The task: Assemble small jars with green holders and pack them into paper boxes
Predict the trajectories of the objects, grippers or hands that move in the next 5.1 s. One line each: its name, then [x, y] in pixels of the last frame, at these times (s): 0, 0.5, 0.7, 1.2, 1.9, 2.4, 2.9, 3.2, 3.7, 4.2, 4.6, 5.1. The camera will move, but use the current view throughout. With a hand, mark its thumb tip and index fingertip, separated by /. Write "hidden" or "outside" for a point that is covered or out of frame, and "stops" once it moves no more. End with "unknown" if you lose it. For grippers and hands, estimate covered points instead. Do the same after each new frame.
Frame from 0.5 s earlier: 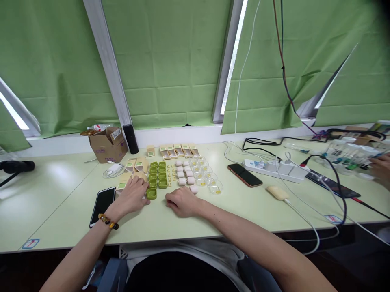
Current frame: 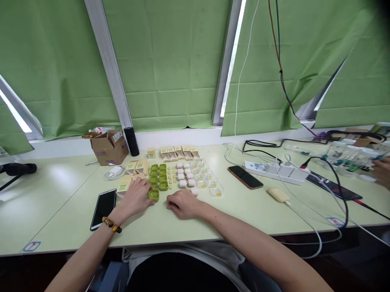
green plastic holder: [154, 195] [167, 172] [170, 174] [175, 175] [176, 181] [164, 168] [162, 166] [162, 166] [164, 168] [167, 168] [167, 170] [170, 171]
left hand: [154, 199]/[152, 193] [169, 176]/[167, 167] [171, 179]/[169, 169] [173, 181]/[172, 167] [173, 184]/[180, 172] [167, 174]/[164, 161] [163, 171]/[162, 160] [163, 171]/[161, 160] [164, 171]/[163, 161] [167, 173]/[166, 162] [168, 173]/[167, 163] [170, 176]/[170, 165]
right hand: [170, 207]/[172, 206] [175, 187]/[173, 183] [179, 180]/[175, 171] [177, 179]/[179, 178] [180, 172]/[179, 182] [179, 180]/[178, 181] [172, 188]/[172, 188] [175, 183]/[173, 186] [183, 165]/[185, 163] [184, 165]/[185, 163] [181, 166]/[182, 164] [177, 173]/[175, 172]

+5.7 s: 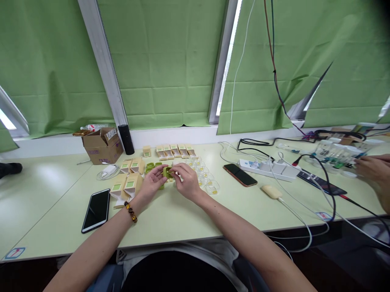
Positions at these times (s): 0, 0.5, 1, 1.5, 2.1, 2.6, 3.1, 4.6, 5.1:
left hand: [168, 178]/[167, 166] [169, 179]/[168, 167] [170, 181]/[168, 169] [166, 175]/[162, 164] [164, 172]/[162, 171] [164, 173]/[163, 176] [165, 173]/[164, 176] [162, 170]/[161, 170] [167, 178]/[168, 167]
right hand: [173, 172]/[168, 172] [172, 173]/[169, 174] [171, 174]/[168, 177] [173, 174]/[169, 166] [169, 176]/[170, 165] [169, 177]/[168, 168] [168, 177]/[167, 168] [171, 176]/[169, 165] [172, 177]/[168, 164]

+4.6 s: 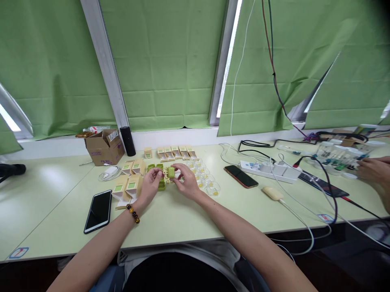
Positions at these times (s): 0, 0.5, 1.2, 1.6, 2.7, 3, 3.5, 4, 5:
left hand: [163, 171]/[163, 172] [168, 179]/[169, 168] [167, 178]/[167, 168] [166, 178]/[167, 168] [166, 178]/[166, 167] [167, 178]/[166, 167] [166, 177]/[166, 165] [166, 177]/[168, 169] [162, 171]/[161, 162]
right hand: [172, 177]/[170, 167] [173, 179]/[169, 166] [174, 179]/[168, 174] [174, 179]/[167, 174] [172, 179]/[166, 175] [173, 179]/[166, 174] [172, 177]/[170, 171] [176, 166]/[174, 175] [179, 165]/[174, 175]

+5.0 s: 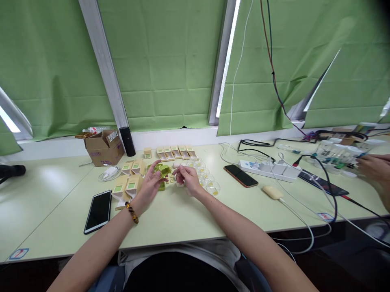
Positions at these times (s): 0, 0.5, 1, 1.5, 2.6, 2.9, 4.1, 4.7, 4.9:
small white jar: hidden [191, 191] [191, 191] [190, 191] [177, 164] [178, 165] [175, 169] stops
left hand: [162, 171]/[161, 162] [157, 168]/[160, 168] [162, 179]/[165, 169] [160, 175]/[160, 166] [159, 172]/[158, 164] [159, 172]/[159, 164] [168, 179]/[163, 165] stops
right hand: [179, 165]/[174, 175] [180, 162]/[179, 170] [183, 172]/[181, 173] [195, 196]/[189, 187] [181, 165]/[177, 159] [183, 163]/[179, 161] [174, 173]/[174, 162] [173, 171]/[172, 166] [172, 172]/[172, 167]

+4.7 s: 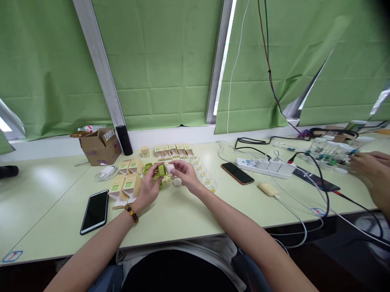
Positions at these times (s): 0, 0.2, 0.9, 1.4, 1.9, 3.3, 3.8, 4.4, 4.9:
small white jar: [171, 169] [170, 170] [170, 170] [170, 169] [167, 172] hidden [163, 175] stops
left hand: [164, 177]/[163, 164] [164, 178]/[163, 164] [165, 179]/[165, 166] [167, 180]/[164, 166] [165, 177]/[162, 168] [166, 175]/[167, 167] [166, 174]/[166, 166] [168, 176]/[166, 169] [166, 175]/[166, 171]
right hand: [170, 169]/[169, 164] [170, 170]/[170, 165] [169, 170]/[169, 167] [169, 169]/[168, 167] [165, 173]/[167, 169] [167, 177]/[162, 173] [166, 178]/[160, 173] [166, 180]/[158, 170] [165, 180]/[160, 169]

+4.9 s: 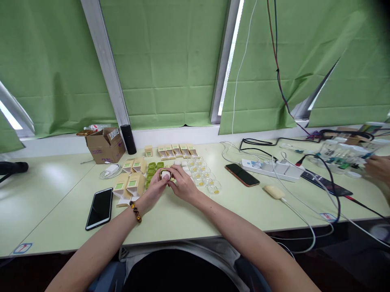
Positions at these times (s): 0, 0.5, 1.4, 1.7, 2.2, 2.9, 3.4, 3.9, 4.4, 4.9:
green plastic holder: [165, 175] [166, 175] [168, 173] [167, 173] [163, 169] [169, 170] [173, 176] [161, 167] [162, 169] [162, 171]
small white jar: [165, 175] [166, 175] [168, 172] [168, 173] hidden hidden [177, 179] [172, 173] [168, 169] [165, 170]
clear plastic lid with yellow sticker: [214, 188] [214, 188] [214, 188] [214, 188] [214, 188] [214, 188] [214, 188] [214, 188] [213, 188] [181, 164]
left hand: [169, 174]/[169, 170] [168, 174]/[169, 171] [165, 171]/[168, 171] [164, 173]/[167, 172] [167, 174]/[162, 162] [168, 175]/[167, 166] [176, 185]/[174, 169] [164, 169]/[163, 165] [165, 169]/[164, 166] [160, 169]/[164, 169]
right hand: [168, 179]/[163, 168] [168, 179]/[164, 169] [169, 178]/[168, 166] [172, 177]/[167, 171] [181, 169]/[180, 167] [173, 173]/[169, 167] [175, 170]/[170, 167] [193, 161]/[193, 163] [218, 187]/[216, 190] [183, 164]/[187, 165]

